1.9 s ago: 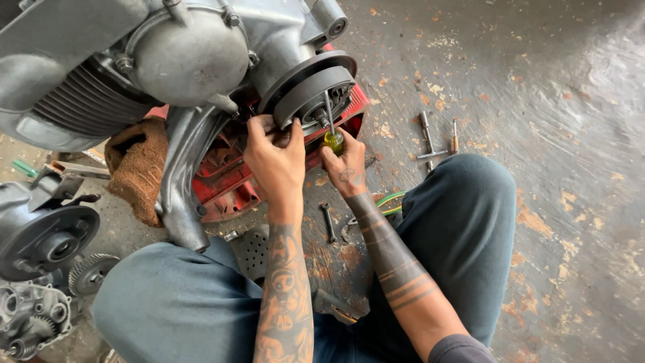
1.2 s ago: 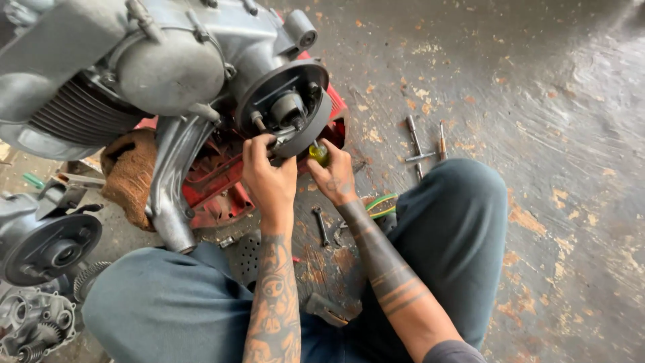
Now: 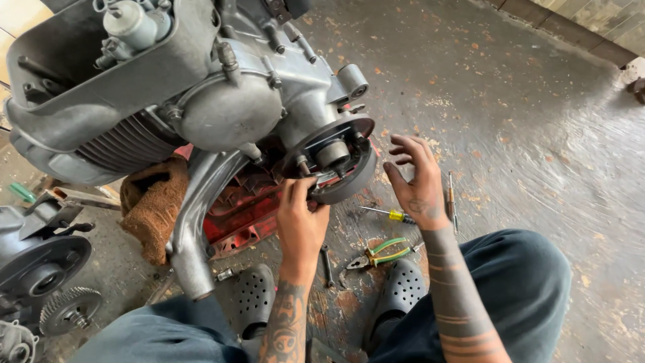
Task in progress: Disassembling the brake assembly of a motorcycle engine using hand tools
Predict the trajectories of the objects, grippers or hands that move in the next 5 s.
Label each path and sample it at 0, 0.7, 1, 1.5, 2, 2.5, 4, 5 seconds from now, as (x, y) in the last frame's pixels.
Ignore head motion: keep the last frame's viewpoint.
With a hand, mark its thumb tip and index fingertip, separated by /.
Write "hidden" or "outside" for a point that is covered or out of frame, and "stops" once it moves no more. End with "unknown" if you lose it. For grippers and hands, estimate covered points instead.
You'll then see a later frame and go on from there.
curved metal brake shoe: (353, 185) (353, 183) (360, 186) (363, 190) (359, 189) (360, 186) (358, 192) (363, 200)
curved metal brake shoe: hidden hidden hidden hidden hidden hidden (341, 203) (353, 194)
left hand: (325, 196)/(319, 180) (327, 191)/(319, 179) (336, 196)/(328, 185) (345, 202)/(335, 183) (331, 206)/(312, 196) (326, 189)/(318, 191) (328, 205)/(327, 193) (334, 204)/(320, 193)
right hand: (386, 162)/(393, 133) (378, 154)/(366, 133) (383, 151)/(370, 134) (385, 156)/(368, 146) (388, 164)/(367, 153) (383, 165)/(371, 157) (379, 165)/(378, 143) (375, 160)/(367, 151)

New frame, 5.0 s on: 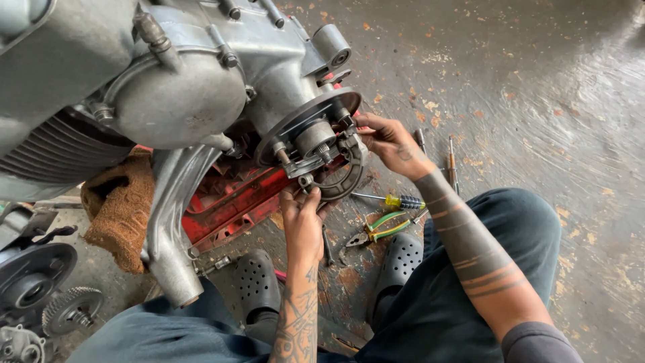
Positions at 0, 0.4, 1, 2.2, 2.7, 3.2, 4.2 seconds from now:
curved metal brake shoe: (348, 183) (355, 191) (348, 213) (330, 234) (317, 236) (325, 240) (320, 240)
curved metal brake shoe: (337, 176) (341, 186) (372, 209) (365, 236) (356, 220) (368, 230) (378, 226)
left hand: (317, 189)/(301, 177) (321, 199)/(307, 174) (336, 228)/(339, 224) (345, 231)/(348, 226) (327, 226)/(331, 230) (330, 223)/(333, 228) (327, 219)/(321, 217)
right hand: (357, 136)/(347, 127) (365, 142)/(356, 135) (380, 193)/(376, 185) (342, 212)/(349, 201) (342, 224)/(340, 208) (356, 226)/(356, 202) (356, 213)/(358, 206)

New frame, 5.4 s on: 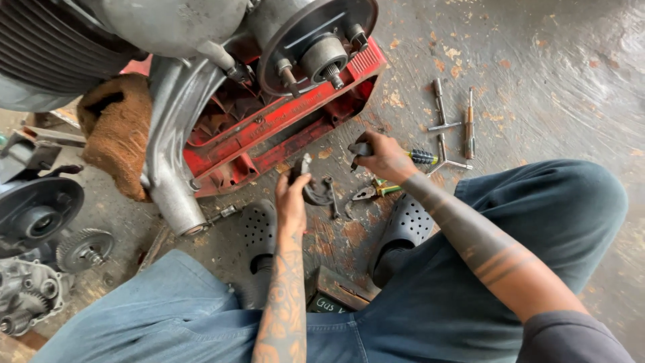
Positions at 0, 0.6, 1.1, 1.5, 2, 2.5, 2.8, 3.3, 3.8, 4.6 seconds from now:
curved metal brake shoe: (305, 186) (298, 188) (307, 186) (305, 192) (293, 182) stops
curved metal brake shoe: (361, 150) (348, 155) (338, 159) (338, 159) (338, 159) hidden hidden hidden (321, 158) (334, 152)
left hand: (308, 176)/(304, 171) (300, 173)/(295, 169) (306, 171)/(298, 162) (302, 174)/(296, 165) (296, 188)/(294, 178) (317, 170)/(320, 150) (316, 161)/(321, 149) (320, 154)/(323, 145) (279, 175)/(281, 173) (302, 204)/(292, 194)
right hand: (352, 162)/(354, 146) (326, 165)/(330, 167) (338, 139)/(341, 131) (340, 83)/(340, 54) (344, 76)/(340, 70) (336, 155)/(329, 140) (340, 157)/(331, 148) (338, 143)/(332, 143) (338, 170)/(341, 170) (375, 186)/(373, 176)

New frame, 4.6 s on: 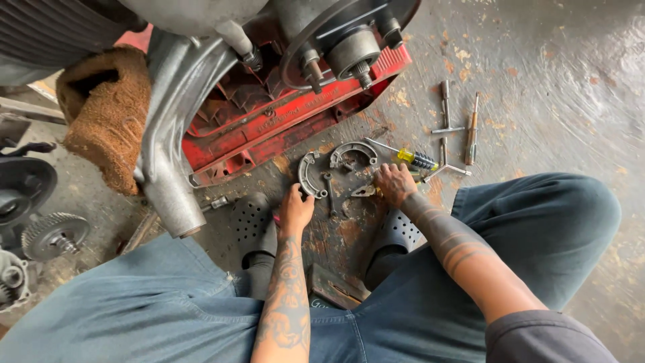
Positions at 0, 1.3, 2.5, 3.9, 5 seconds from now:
long screwdriver with dark handle and brown sleeve: (473, 130) (476, 117) (399, 94) (420, 84) (421, 75)
left hand: (311, 198)/(300, 186) (350, 216)/(348, 192) (394, 130)/(359, 70) (402, 113)/(372, 52) (401, 110)/(372, 52)
right hand: (385, 183)/(383, 172) (469, 117)/(462, 125) (403, 167)/(399, 98) (411, 159)/(405, 88) (415, 155)/(409, 83)

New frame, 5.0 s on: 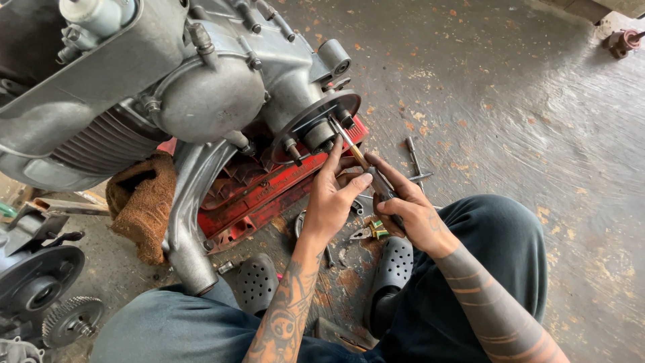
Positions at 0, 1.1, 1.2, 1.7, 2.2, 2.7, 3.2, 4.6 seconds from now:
left hand: (368, 176)/(341, 136) (367, 177)/(339, 136) (367, 177)/(340, 135) (367, 178)/(341, 136) (368, 176)/(340, 135) (363, 174)/(340, 135) (364, 169)/(342, 136) (366, 184)/(366, 159)
right hand: (384, 209)/(370, 157) (382, 211)/(368, 157) (382, 211)/(367, 157) (381, 209)/(369, 156) (383, 207)/(368, 153) (368, 201)/(360, 153) (373, 204)/(366, 148) (386, 205)/(399, 168)

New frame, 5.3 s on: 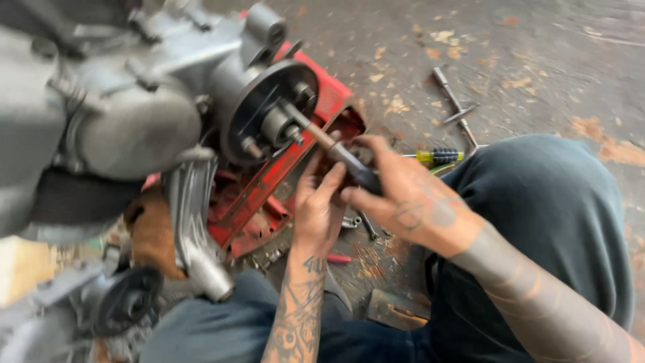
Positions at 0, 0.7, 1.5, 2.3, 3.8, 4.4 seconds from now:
long screwdriver with dark handle and brown sleeve: (331, 145) (309, 160) (305, 155) (306, 161) (305, 166) (317, 165)
left hand: (341, 168)/(338, 134) (314, 173)/(305, 141) (318, 164)/(309, 137) (308, 162)/(310, 135) (307, 165)/(301, 132) (308, 163)/(303, 137)
right hand: (353, 199)/(355, 144) (340, 182)/(333, 151) (325, 210)/(332, 144) (334, 210)/(336, 142) (323, 161)/(325, 131) (264, 110)/(275, 99)

